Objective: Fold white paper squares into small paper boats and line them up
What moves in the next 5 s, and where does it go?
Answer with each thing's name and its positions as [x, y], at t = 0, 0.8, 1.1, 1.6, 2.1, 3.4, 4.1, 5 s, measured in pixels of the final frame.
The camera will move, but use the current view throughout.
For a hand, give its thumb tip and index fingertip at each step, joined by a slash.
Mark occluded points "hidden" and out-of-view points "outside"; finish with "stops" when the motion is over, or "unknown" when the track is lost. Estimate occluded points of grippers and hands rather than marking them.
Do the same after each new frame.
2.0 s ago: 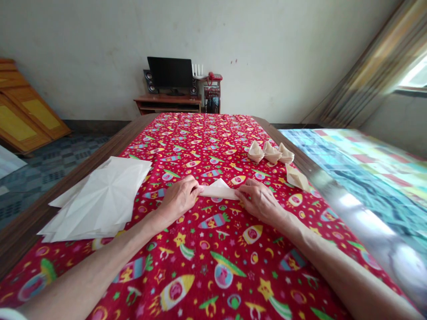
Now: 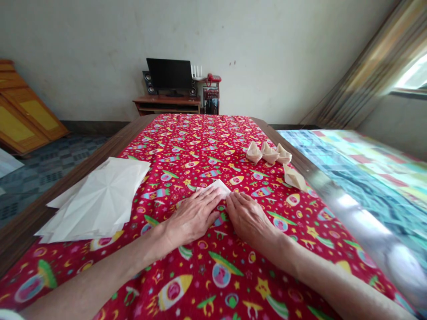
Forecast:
folded white paper: [218, 190] [218, 191] [215, 190] [215, 190] [214, 190] [210, 188] [214, 198] [213, 202]
left hand: [218, 214]/[225, 197] [198, 203]/[202, 195] [199, 198]/[204, 191] [198, 196]/[205, 189] [199, 197]/[206, 189] [212, 192]/[220, 180] [211, 190]/[218, 180] [206, 200]/[215, 193]
right hand: [235, 211]/[225, 200] [239, 207]/[236, 213] [225, 201]/[221, 200] [225, 199]/[221, 200] [224, 199]/[220, 195] [220, 195]/[221, 194] [224, 196]/[220, 192] [223, 201]/[222, 202]

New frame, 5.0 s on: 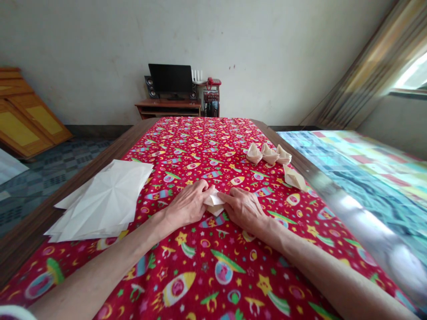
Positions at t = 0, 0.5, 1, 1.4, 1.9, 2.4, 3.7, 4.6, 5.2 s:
left hand: [207, 200]/[217, 193] [208, 206]/[210, 208] [208, 210]/[211, 207] [204, 210]/[208, 207] [209, 212]/[218, 196] [205, 209]/[209, 208] [206, 203]/[201, 206] [204, 202]/[202, 201] [201, 215]/[219, 201]
right hand: [224, 201]/[223, 202] [227, 203]/[222, 200] [225, 208]/[221, 206] [227, 211]/[223, 210] [226, 212]/[224, 211] [226, 205]/[223, 207] [227, 200]/[229, 204] stops

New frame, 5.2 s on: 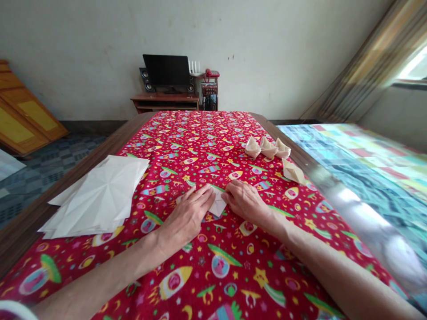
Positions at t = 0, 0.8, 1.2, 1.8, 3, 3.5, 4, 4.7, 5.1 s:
left hand: [198, 210]/[217, 196] [190, 211]/[210, 201] [185, 200]/[199, 200] [209, 188]/[204, 197] [207, 199]/[214, 199] [207, 199]/[207, 202] [205, 201]/[205, 204] [211, 198]/[211, 196] [206, 202]/[209, 200]
right hand: [224, 195]/[229, 197] [229, 206]/[222, 200] [229, 205]/[226, 205] [219, 201]/[217, 186] [224, 197]/[219, 200] [225, 206]/[208, 209] [228, 209]/[206, 208] [232, 197]/[221, 200] [220, 210]/[216, 210]

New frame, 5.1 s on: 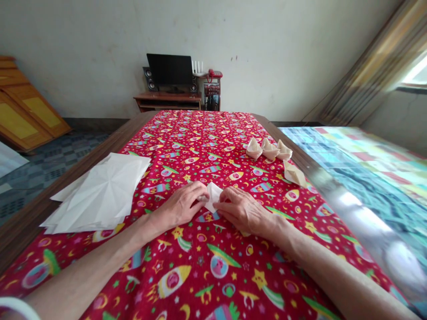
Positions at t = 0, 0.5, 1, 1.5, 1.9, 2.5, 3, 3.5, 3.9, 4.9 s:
left hand: [206, 202]/[209, 200] [202, 206]/[210, 204] [203, 199]/[207, 200] [201, 192]/[199, 196] [201, 192]/[198, 197] [211, 191]/[198, 197] [205, 192]/[197, 195] [208, 200]/[216, 186] [210, 212]/[217, 194] [198, 196]/[200, 194]
right hand: [220, 210]/[216, 211] [223, 205]/[217, 203] [216, 202]/[215, 201] [219, 193]/[221, 198] [218, 191]/[222, 194] [219, 190]/[223, 193] [218, 191]/[223, 192] [218, 191]/[223, 193] [219, 191]/[223, 188] [224, 197]/[229, 202]

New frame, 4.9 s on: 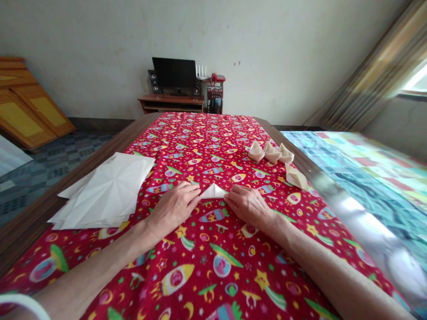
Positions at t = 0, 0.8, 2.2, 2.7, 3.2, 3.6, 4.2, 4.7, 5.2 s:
left hand: [201, 197]/[203, 195] [213, 196]/[207, 196] [205, 193]/[210, 191] [209, 199]/[212, 201] [210, 202]/[211, 205] [209, 197]/[209, 201] [208, 195]/[206, 199] [216, 192]/[205, 198] [211, 197]/[205, 194]
right hand: [226, 198]/[231, 203] [221, 197]/[219, 195] [225, 196]/[218, 191] [227, 200]/[224, 200] [225, 201]/[222, 202] [224, 197]/[224, 200] [225, 196]/[225, 201] [219, 195]/[226, 198] [224, 195]/[227, 198]

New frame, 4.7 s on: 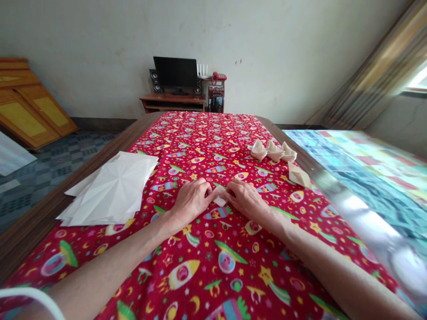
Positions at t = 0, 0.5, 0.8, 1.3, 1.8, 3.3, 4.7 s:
left hand: [219, 190]/[208, 196] [215, 195]/[208, 192] [219, 193]/[213, 196] [213, 191]/[210, 195] [214, 198]/[211, 202] [213, 197]/[209, 199] [223, 192]/[223, 193]
right hand: [222, 193]/[229, 196] [228, 193]/[230, 196] [224, 196]/[230, 201] [222, 195]/[221, 189] [229, 198]/[227, 202] stops

